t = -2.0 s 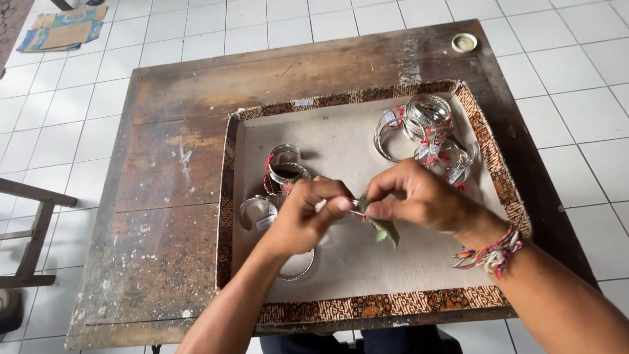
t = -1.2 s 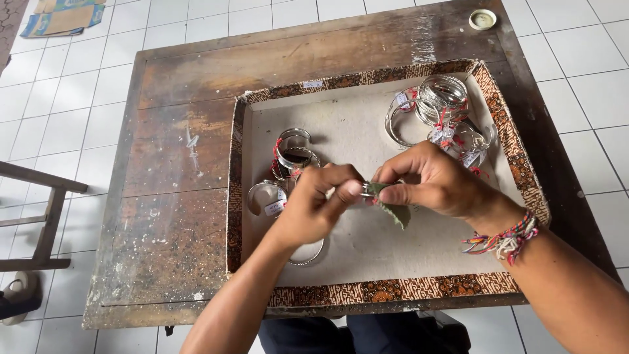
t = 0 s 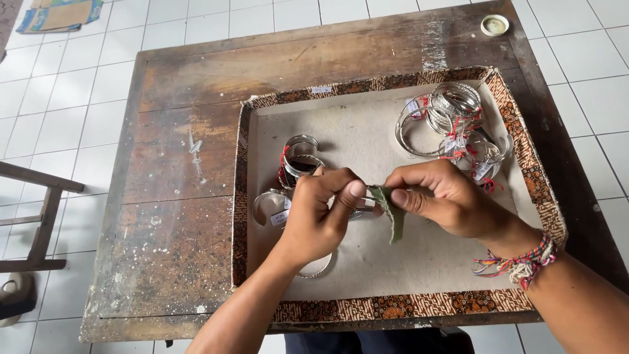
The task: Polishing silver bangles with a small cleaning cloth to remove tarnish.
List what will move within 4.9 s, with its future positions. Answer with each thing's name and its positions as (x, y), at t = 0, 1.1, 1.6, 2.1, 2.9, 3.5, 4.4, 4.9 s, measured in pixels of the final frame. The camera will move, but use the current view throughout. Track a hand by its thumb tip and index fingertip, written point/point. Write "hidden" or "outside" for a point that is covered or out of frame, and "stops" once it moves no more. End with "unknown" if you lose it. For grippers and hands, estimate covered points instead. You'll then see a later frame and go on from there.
silver multi-band cuff bangle: (368, 202) (370, 195) (371, 197) (377, 195) (384, 197) (375, 205) (371, 193) (372, 203)
small green polishing cloth: (390, 209) (398, 202) (398, 206) (403, 203) (403, 219) (395, 217) (389, 192) (390, 215)
left hand: (367, 183)/(369, 205) (356, 175)/(362, 198) (353, 179)/(354, 200) (369, 187)/(368, 198) (387, 201)/(379, 214) (375, 189)/(366, 216) (361, 177)/(362, 198) (370, 186)/(367, 199)
right hand: (394, 191)/(385, 210) (395, 195)/(386, 194) (393, 199)/(383, 193) (394, 196)/(391, 194) (380, 205)/(381, 216) (381, 207)/(377, 216) (399, 176)/(383, 190) (383, 213)/(385, 222)

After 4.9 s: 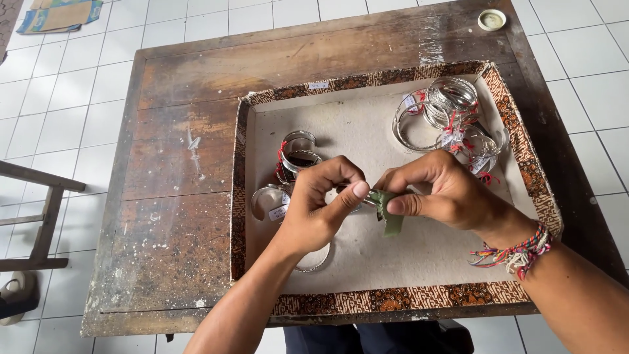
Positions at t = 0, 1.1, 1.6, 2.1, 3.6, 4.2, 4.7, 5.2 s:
silver multi-band cuff bangle: (370, 199) (377, 196) (366, 188) (373, 189) (382, 184) (391, 185) (382, 177) (392, 180)
small green polishing cloth: (387, 210) (392, 191) (387, 193) (387, 196) (378, 168) (385, 158) (375, 157) (382, 160)
left hand: (367, 182)/(364, 194) (381, 182)/(377, 199) (364, 170)/(365, 186) (372, 186)/(372, 203) (382, 192)/(390, 208) (397, 216)/(395, 223) (381, 196)/(394, 211) (390, 202)/(397, 219)
right hand: (380, 208)/(382, 217) (381, 183)/(384, 197) (381, 182)/(381, 199) (381, 184)/(385, 205) (393, 159)/(385, 161) (397, 158)/(402, 156) (388, 160)/(387, 154) (402, 161)/(403, 159)

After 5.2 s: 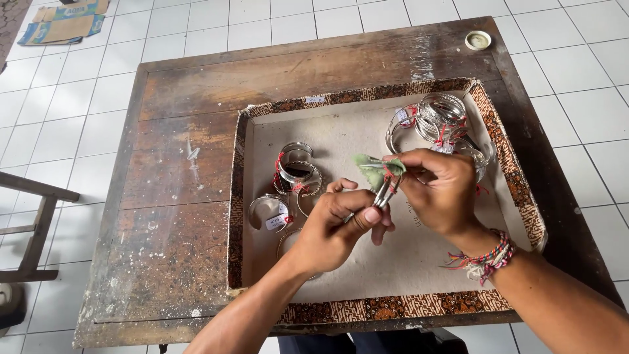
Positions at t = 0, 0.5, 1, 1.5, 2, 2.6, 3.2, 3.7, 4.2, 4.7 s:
silver multi-band cuff bangle: (384, 189) (386, 193) (374, 205) (375, 198) (375, 191) (372, 182) (368, 173) (379, 191) (377, 188) (362, 173)
small green polishing cloth: (375, 170) (377, 172) (370, 186) (367, 185) (375, 171) (368, 180) (387, 166) (380, 172) (374, 187) (410, 142)
left hand: (383, 210)/(389, 226) (387, 220)/(392, 230) (377, 199)/(377, 226) (379, 199)/(379, 218) (379, 207)/(384, 224) (380, 210)/(382, 225) (365, 193)/(379, 198) (375, 210)/(384, 227) (373, 216)/(375, 233) (352, 196)/(364, 209)
right hand: (394, 171)/(395, 168) (391, 170)/(391, 174) (389, 178)/(375, 186) (383, 176)/(371, 184) (385, 170)/(381, 164) (387, 183)/(375, 185) (393, 160)/(395, 162) (391, 172)/(384, 162) (371, 177)/(378, 190) (427, 135)/(420, 155)

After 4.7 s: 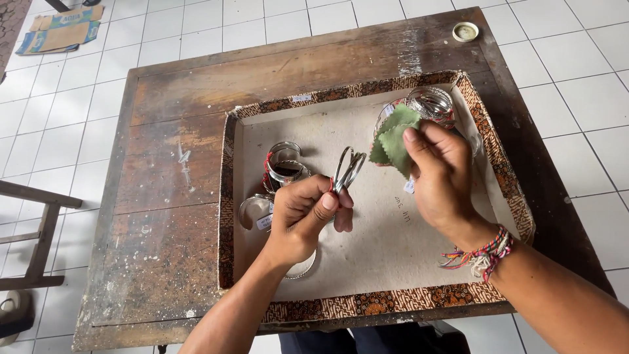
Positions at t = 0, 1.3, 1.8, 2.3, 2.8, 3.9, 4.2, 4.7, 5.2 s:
silver multi-band cuff bangle: (346, 172) (364, 177) (351, 170) (352, 168) (352, 168) (368, 183) (368, 177) stops
small green polishing cloth: (395, 139) (376, 155) (387, 138) (389, 138) (369, 136) (370, 168) (371, 163) (370, 167) (371, 161)
left hand: (336, 195)/(350, 207) (370, 209)/(364, 216) (361, 196)/(352, 209) (360, 195)/(351, 208) (357, 192)/(347, 209) (381, 215)/(367, 216) (366, 206)/(369, 220) (369, 205)/(372, 222) (370, 204)/(375, 221)
right hand: (412, 131)/(406, 151) (381, 156)/(379, 150) (390, 140)/(389, 146) (390, 136)/(399, 139) (391, 136)/(378, 139) (376, 161)/(380, 158) (380, 156)/(383, 152) (375, 156)/(380, 163) (380, 153)/(387, 159)

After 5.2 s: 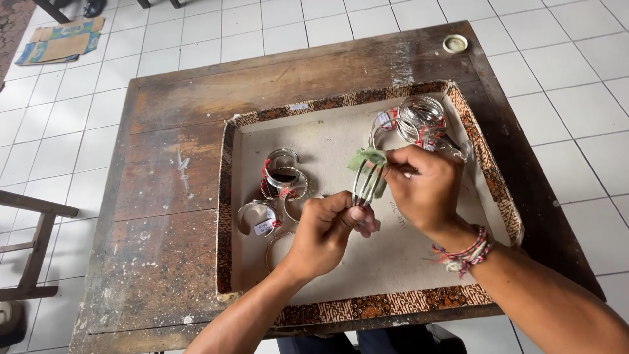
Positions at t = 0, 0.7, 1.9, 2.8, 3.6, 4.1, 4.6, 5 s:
silver multi-band cuff bangle: (367, 183) (365, 178) (364, 176) (376, 186) (358, 173) (363, 178) (360, 178) (375, 186)
left hand: (367, 209)/(372, 225) (367, 205)/(373, 221) (359, 203)/(364, 214) (374, 212)/(373, 226) (355, 199)/(365, 208) (363, 204)/(367, 218) (361, 202)/(368, 220) (366, 208)/(366, 221)
right hand: (377, 160)/(383, 165) (371, 160)/(378, 163) (359, 176)/(365, 175) (360, 173)/(380, 177) (364, 168)/(366, 171) (373, 162)/(376, 161) (369, 163)/(377, 171) (361, 174)/(371, 176)

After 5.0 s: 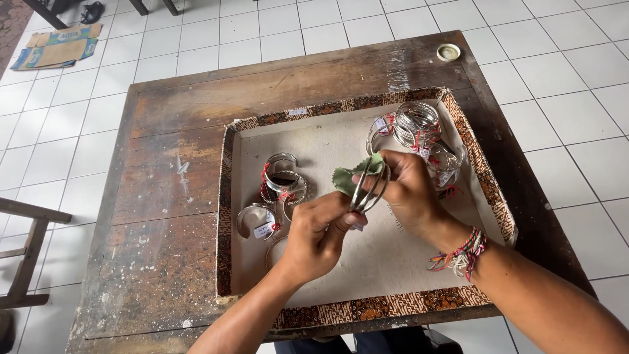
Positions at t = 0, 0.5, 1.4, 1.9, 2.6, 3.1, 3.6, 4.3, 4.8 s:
small green polishing cloth: (356, 175) (366, 175) (369, 164) (360, 169) (365, 172) (366, 172) (360, 173) (353, 178) (359, 184)
left hand: (361, 210)/(361, 223) (358, 210)/(363, 230) (360, 205)/(367, 223) (363, 203)/(370, 218) (359, 202)/(364, 215) (365, 212)/(369, 226) (364, 209)/(369, 227) (369, 212)/(368, 224) (368, 219)/(365, 242)
right hand: (355, 177)/(366, 179) (378, 166)/(375, 168) (375, 160)/(381, 163) (368, 166)/(370, 180) (372, 165)/(369, 164) (372, 159)/(369, 162) (368, 166)/(369, 172) (359, 175)/(366, 188) (366, 173)/(363, 176)

